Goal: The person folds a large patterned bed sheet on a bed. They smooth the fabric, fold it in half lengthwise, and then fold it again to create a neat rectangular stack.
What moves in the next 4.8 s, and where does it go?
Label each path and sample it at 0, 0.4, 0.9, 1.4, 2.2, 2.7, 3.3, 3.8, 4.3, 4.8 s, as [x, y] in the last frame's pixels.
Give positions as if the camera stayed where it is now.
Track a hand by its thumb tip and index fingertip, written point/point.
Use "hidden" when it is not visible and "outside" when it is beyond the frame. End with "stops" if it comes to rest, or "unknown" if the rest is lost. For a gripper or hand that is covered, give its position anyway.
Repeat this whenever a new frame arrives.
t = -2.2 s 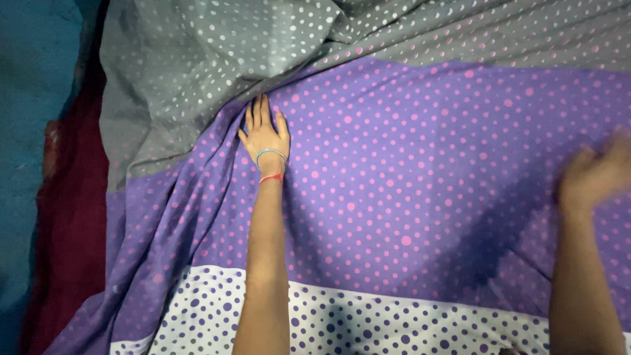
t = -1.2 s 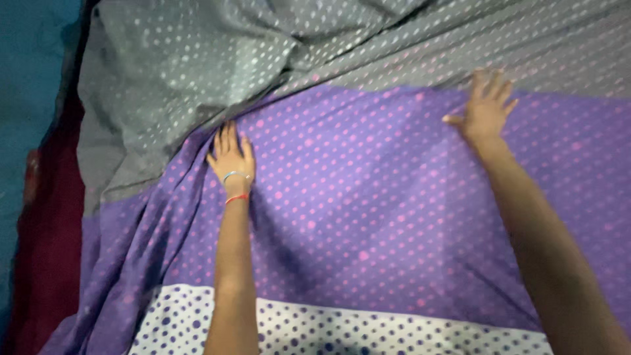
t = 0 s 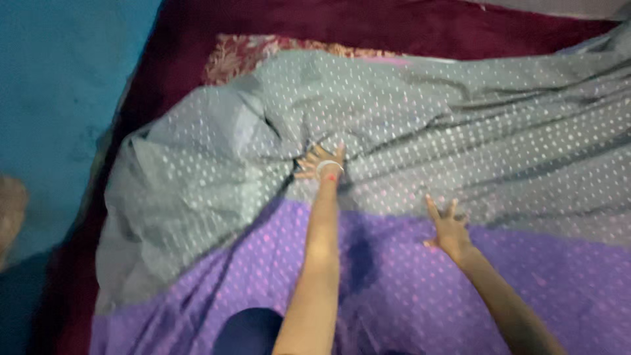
grey, purple and white polka-dot bed sheet: [360, 212] [364, 185] [385, 177] [394, 124] [417, 135] [436, 133] [446, 114] [479, 106] [481, 109] [519, 84]
left hand: [342, 145]/[312, 145] [345, 147]/[315, 146] [309, 131]/[304, 115] [305, 70]/[273, 76] [371, 67]/[348, 56] [471, 108]/[472, 83] [419, 61]/[407, 45] [424, 62]/[416, 45] [436, 65]/[426, 46] [436, 65]/[428, 46]
right hand: [427, 244]/[431, 197] [436, 211]/[427, 190] [459, 89]/[461, 57] outside [522, 2]/outside [601, 93]/[613, 77] [581, 71]/[603, 64] [567, 51]/[569, 36] outside outside

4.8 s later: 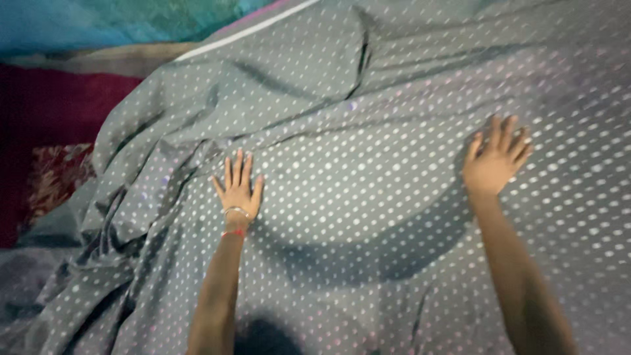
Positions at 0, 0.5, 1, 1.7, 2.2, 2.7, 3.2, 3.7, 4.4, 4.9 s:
grey, purple and white polka-dot bed sheet: [350, 202] [411, 165] [508, 125] [515, 134] [527, 132] [532, 135] [523, 145] [538, 162] [512, 148] [525, 124]
left hand: [260, 179]/[248, 156] [452, 114]/[439, 95] [463, 98]/[446, 79] [464, 100]/[448, 80] [462, 97]/[446, 78] [467, 91]/[448, 70] [465, 105]/[448, 86] [535, 77]/[528, 50] outside/[630, 53] outside
right hand: [478, 135]/[498, 117] [490, 128]/[510, 104] [571, 99]/[611, 64] [582, 120]/outside [578, 123]/[629, 67] [566, 116]/[610, 62] [590, 114]/[616, 58] outside outside outside

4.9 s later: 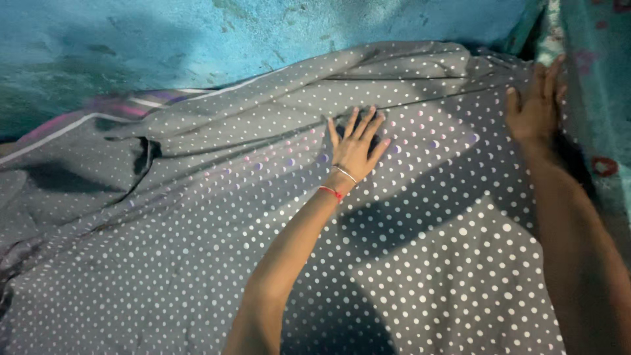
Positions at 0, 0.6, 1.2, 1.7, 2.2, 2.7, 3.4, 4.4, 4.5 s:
grey, purple and white polka-dot bed sheet: [286, 207] [275, 210] [286, 200] [301, 194] [278, 209] [245, 216] [227, 208] [154, 248] [152, 248]
left hand: [387, 143]/[381, 116] [359, 140]/[353, 105] [346, 80]/[334, 68] [347, 80]/[333, 86] [245, 141]/[234, 119] [229, 97]/[225, 94] [257, 90]/[257, 90] [158, 170]/[147, 149] [155, 170]/[144, 148]
right hand: [510, 91]/[542, 67] [503, 50]/[524, 29] [491, 55]/[508, 37] [374, 83]/[379, 75] [382, 79]/[388, 76] [288, 133]/[291, 108] [282, 127]/[283, 104] [293, 133]/[295, 114] [300, 128]/[302, 111]

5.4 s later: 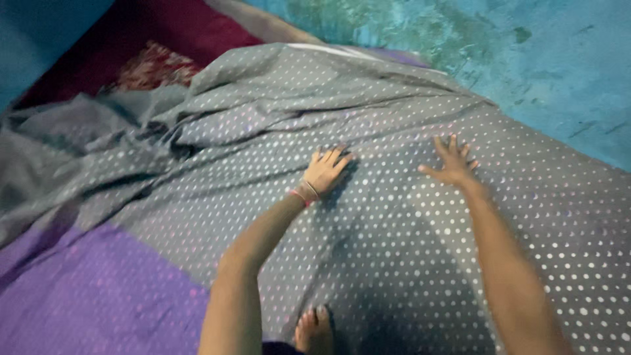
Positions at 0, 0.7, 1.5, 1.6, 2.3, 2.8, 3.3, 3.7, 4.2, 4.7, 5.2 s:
grey, purple and white polka-dot bed sheet: [296, 217] [230, 227] [239, 228] [241, 228] [268, 209] [274, 187] [310, 140] [297, 148] [290, 147] [280, 146] [238, 217]
left hand: [348, 173]/[353, 157] [279, 47]/[279, 40] [204, 132]/[198, 123] [179, 144]/[169, 136] [295, 143]/[289, 130] [357, 97]/[345, 73] [355, 53]/[343, 43] [347, 53]/[337, 47] [343, 55]/[341, 53] [326, 89]/[311, 70] [243, 153]/[225, 142]
right hand: [421, 172]/[438, 137] [369, 140]/[371, 107] [342, 111]/[330, 96] [347, 121]/[333, 111] [369, 58]/[359, 36] [411, 10]/outside [403, 54]/[395, 36] [410, 72]/[412, 87] [370, 49]/[375, 64] [356, 50]/[354, 39] [354, 87]/[349, 66]

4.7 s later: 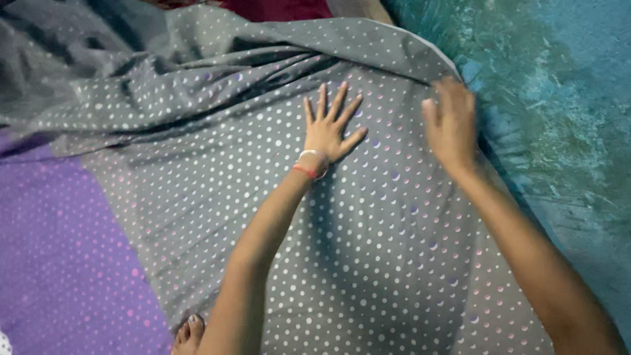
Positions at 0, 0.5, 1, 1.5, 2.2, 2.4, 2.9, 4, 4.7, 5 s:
grey, purple and white polka-dot bed sheet: [266, 187] [194, 235] [170, 236] [116, 210] [139, 198] [129, 206] [129, 214] [154, 170] [187, 161] [201, 151]
left hand: [365, 134]/[360, 98] [228, 168]/[211, 148] [208, 170]/[174, 148] [227, 165]/[196, 143] [236, 159]/[202, 138] [231, 159]/[200, 138] [216, 153]/[202, 146] [231, 91]/[205, 60] [241, 101]/[224, 75] [253, 72]/[239, 52]
right hand: [432, 108]/[442, 88] [400, 154]/[413, 118] [358, 183]/[358, 141] [234, 166]/[195, 119] [248, 153]/[215, 111] [193, 64]/[193, 51] [246, 40]/[247, 26] outside [389, 35]/[402, 13] [397, 7]/[411, 14]

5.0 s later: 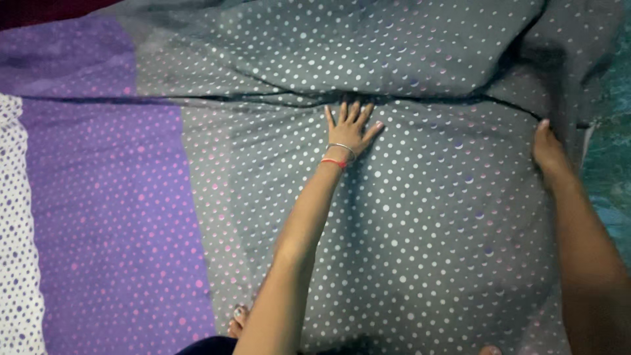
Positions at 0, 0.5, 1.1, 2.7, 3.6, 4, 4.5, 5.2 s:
grey, purple and white polka-dot bed sheet: [291, 177] [295, 165] [284, 159] [238, 228] [187, 197] [197, 182] [212, 181] [206, 166]
left hand: [381, 129]/[371, 103] [385, 121]/[373, 96] [385, 121]/[375, 93] [382, 193]/[379, 158] [308, 151]/[271, 115] [310, 141]/[272, 115] [286, 136]/[272, 114] [290, 111]/[277, 109]
right hand: [542, 118]/[543, 122] [541, 121]/[544, 135] [547, 58]/[551, 71] [486, 132]/[506, 117] [349, 151]/[338, 96] [343, 158]/[334, 101] [313, 47]/[308, 41] [373, 35]/outside

